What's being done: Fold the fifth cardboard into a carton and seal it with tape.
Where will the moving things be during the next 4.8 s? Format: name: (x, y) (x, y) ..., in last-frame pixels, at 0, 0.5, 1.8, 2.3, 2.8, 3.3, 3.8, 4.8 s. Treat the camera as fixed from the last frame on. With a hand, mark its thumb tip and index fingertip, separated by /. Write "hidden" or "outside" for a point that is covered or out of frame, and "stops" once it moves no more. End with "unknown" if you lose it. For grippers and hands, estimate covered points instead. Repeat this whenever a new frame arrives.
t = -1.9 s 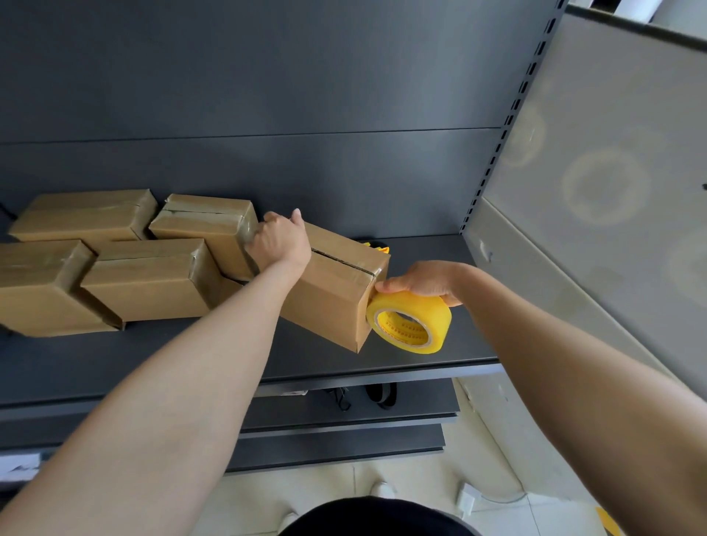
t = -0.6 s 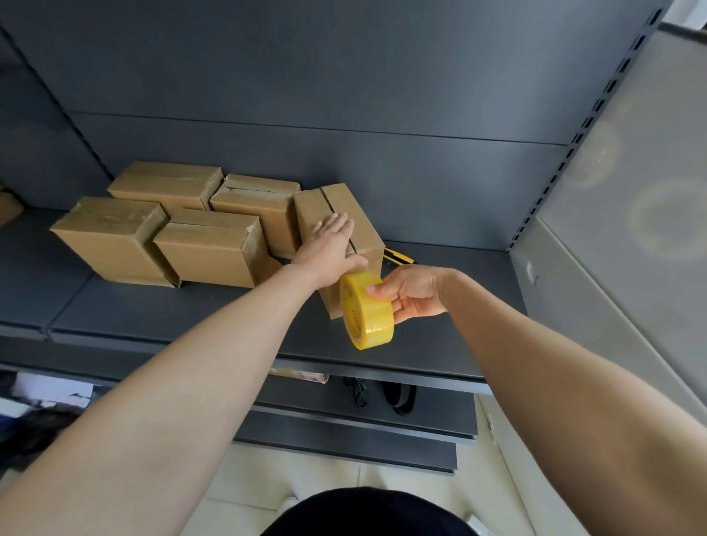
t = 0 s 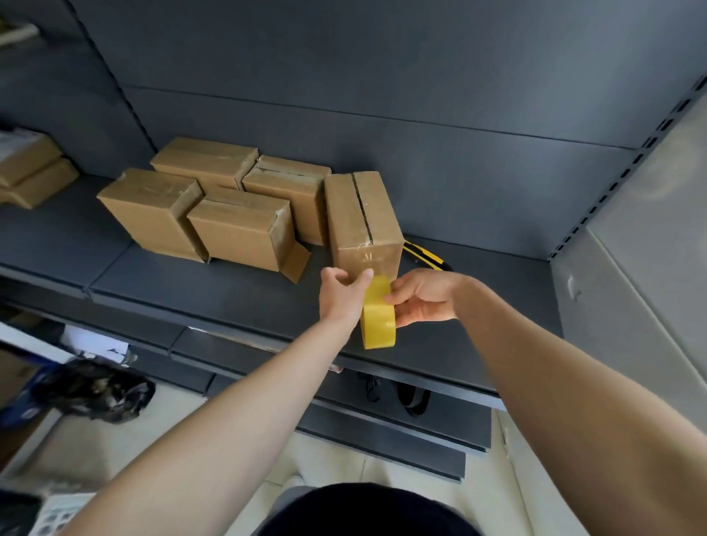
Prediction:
yellow tape roll: (378, 313) (388, 300) (367, 297) (364, 313) (412, 311) (467, 303) (465, 300) (489, 344)
yellow and black utility knife: (425, 256) (421, 249) (411, 264) (411, 275) (465, 297) (471, 286) stops
left hand: (369, 268)/(349, 276) (374, 269)/(362, 273) (378, 264)/(361, 268) (377, 288)/(369, 290) (418, 288)/(412, 286) (462, 277)/(459, 277) (462, 276)/(453, 273) (436, 279)/(447, 280)
right hand: (382, 302)/(368, 302) (425, 262)/(439, 255) (447, 285)/(433, 262) (455, 299)/(435, 271) (488, 319)/(492, 301) (462, 296)/(459, 286) (482, 289)/(494, 290) (508, 322)/(505, 309)

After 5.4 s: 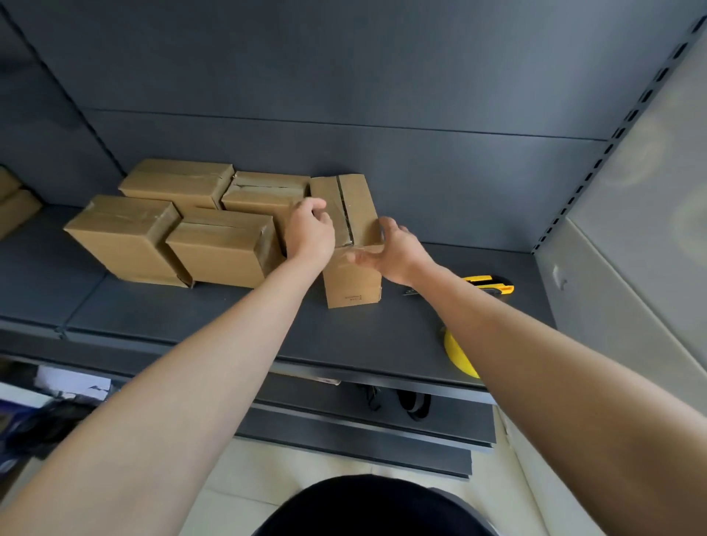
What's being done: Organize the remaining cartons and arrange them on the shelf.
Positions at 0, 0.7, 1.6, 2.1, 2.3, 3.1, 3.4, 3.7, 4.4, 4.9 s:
large brown carton: (348, 239) (343, 238) (356, 257) (361, 266) (361, 265) (361, 269) (360, 270) (362, 276) (360, 269) (368, 240)
left hand: (318, 211)/(323, 200) (354, 249)/(327, 214) (355, 213)/(335, 192) (349, 215)/(326, 210) (339, 211)/(326, 211) (333, 216)/(322, 234) (321, 205)/(324, 228) (327, 215)/(320, 223) (318, 199)/(310, 219) (321, 232)/(319, 216)
right hand: (347, 253)/(379, 223) (367, 260)/(379, 234) (390, 258)/(406, 226) (391, 241)/(407, 251) (403, 242)/(410, 252) (414, 242)/(408, 263) (422, 261)/(418, 272) (415, 258)/(416, 257) (427, 236)/(414, 254) (405, 247)/(411, 243)

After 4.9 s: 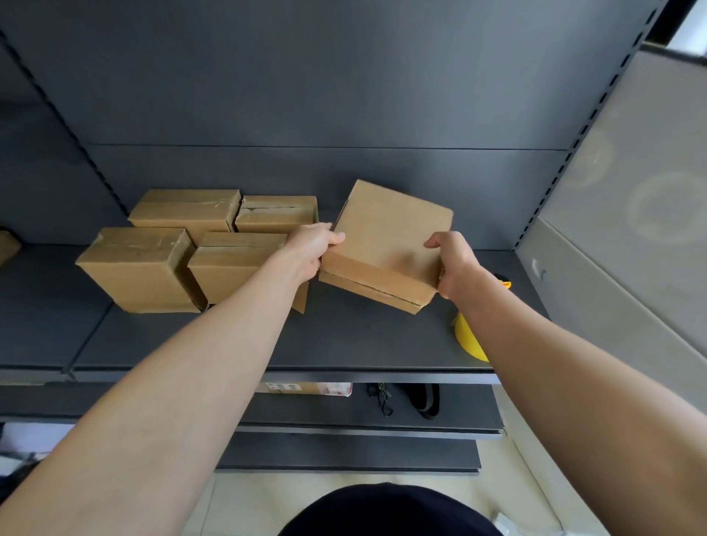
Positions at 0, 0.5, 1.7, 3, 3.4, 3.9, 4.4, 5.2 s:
large brown carton: (387, 245) (387, 247) (315, 145) (207, 212) (369, 217) (378, 233) (379, 230) (381, 223)
left hand: (341, 242)/(333, 228) (324, 215)/(331, 244) (246, 151)/(238, 149) (116, 218)/(115, 213) (314, 214)/(310, 219) (346, 225)/(327, 227) (320, 211)/(325, 213) (211, 242)/(205, 250)
right hand: (421, 248)/(425, 244) (440, 214)/(423, 229) (375, 123)/(370, 149) (240, 198)/(235, 220) (415, 192)/(410, 212) (414, 205)/(412, 219) (426, 204)/(437, 205) (287, 237)/(287, 254)

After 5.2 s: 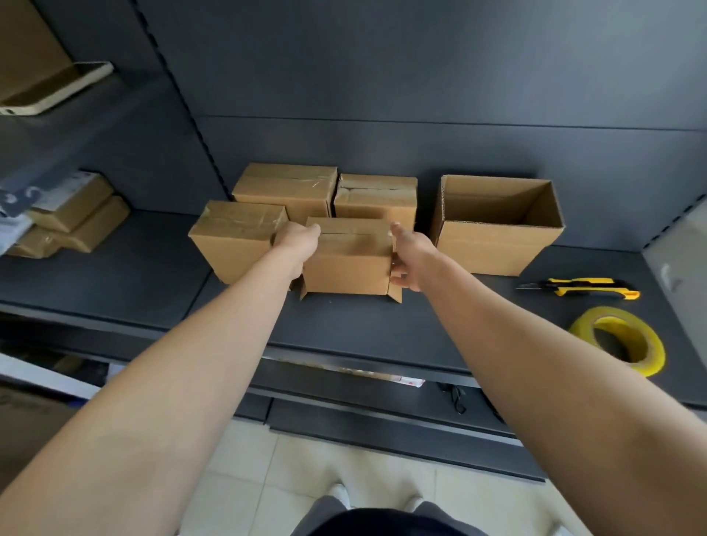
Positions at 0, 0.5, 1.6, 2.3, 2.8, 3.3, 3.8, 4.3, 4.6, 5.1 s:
brown carton with protruding flaps: (348, 256) (373, 291) (495, 305) (505, 283) (490, 275) (483, 271) (505, 268) stops
small brown carton: (376, 201) (376, 201) (376, 201) (376, 201) (376, 201) (376, 201) (372, 210) (370, 223) (365, 236) (356, 284)
left hand: (315, 224)/(306, 231) (331, 259)/(333, 261) (466, 272)/(450, 274) (472, 282)/(472, 278) (466, 278)/(466, 271) (464, 225)/(437, 235) (348, 183)/(343, 189) (349, 198)/(348, 202) (337, 206)/(333, 217) (298, 238)/(293, 266)
right hand: (394, 224)/(388, 241) (408, 253)/(415, 279) (555, 268)/(552, 295) (547, 258)/(571, 279) (537, 230)/(549, 269) (541, 220)/(562, 248) (389, 178)/(411, 184) (399, 183)/(406, 207) (396, 198)/(398, 226) (404, 214)/(400, 249)

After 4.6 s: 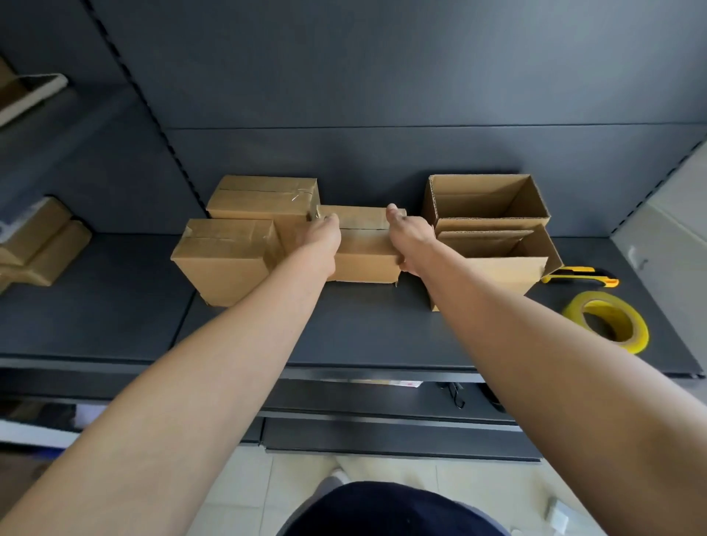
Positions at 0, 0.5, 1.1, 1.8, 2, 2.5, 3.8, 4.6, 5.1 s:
small brown carton: (361, 243) (358, 289) (356, 297) (359, 267) (363, 247) (364, 225) (363, 207) stops
medium brown carton: (226, 260) (226, 260) (226, 260) (226, 260) (226, 260) (226, 260) (281, 290) (366, 273) (371, 265)
left hand: (331, 215)/(326, 226) (297, 251)/(290, 280) (289, 299)/(303, 292) (316, 249)/(314, 248) (322, 236)/(320, 235) (332, 225)/(321, 214) (216, 288)/(220, 280) (319, 260)/(318, 266) (329, 243)/(334, 257)
right hand: (390, 203)/(392, 230) (404, 219)/(399, 253) (411, 257)/(417, 291) (398, 254)/(390, 260) (392, 236)/(392, 241) (389, 226)/(400, 220) (324, 251)/(331, 280) (401, 262)/(398, 273) (411, 257)/(419, 257)

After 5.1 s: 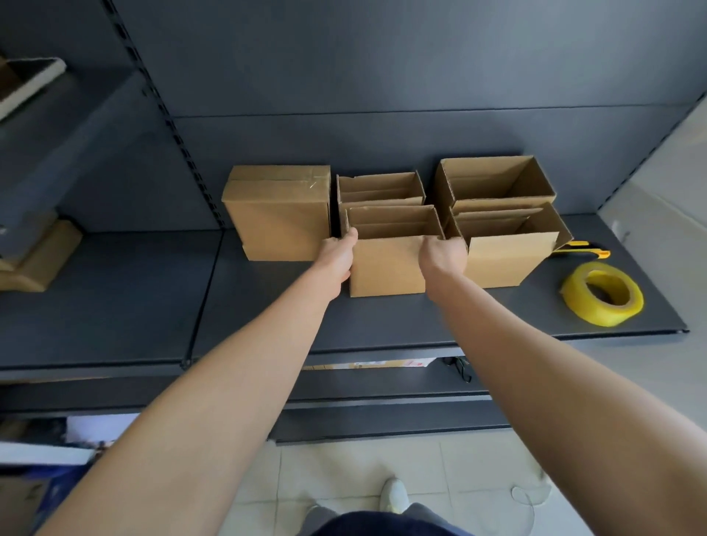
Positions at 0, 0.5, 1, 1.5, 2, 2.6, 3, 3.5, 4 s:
large brown carton: (279, 212) (281, 209) (278, 214) (267, 246) (261, 309) (259, 274) (265, 271) (270, 249) (280, 215)
left hand: (354, 230)/(359, 244) (238, 187)/(230, 187) (231, 180)/(225, 200) (181, 218)/(188, 242) (169, 290)/(173, 316) (179, 316)/(194, 282) (190, 309)/(208, 292) (199, 235)/(208, 257) (230, 207)/(229, 225)
right hand: (435, 239)/(439, 239) (319, 184)/(319, 182) (306, 182)/(313, 194) (313, 185)/(317, 224) (301, 243)/(313, 278) (310, 233)/(312, 269) (309, 259)/(309, 266) (311, 229)/(314, 250) (318, 205)/(312, 221)

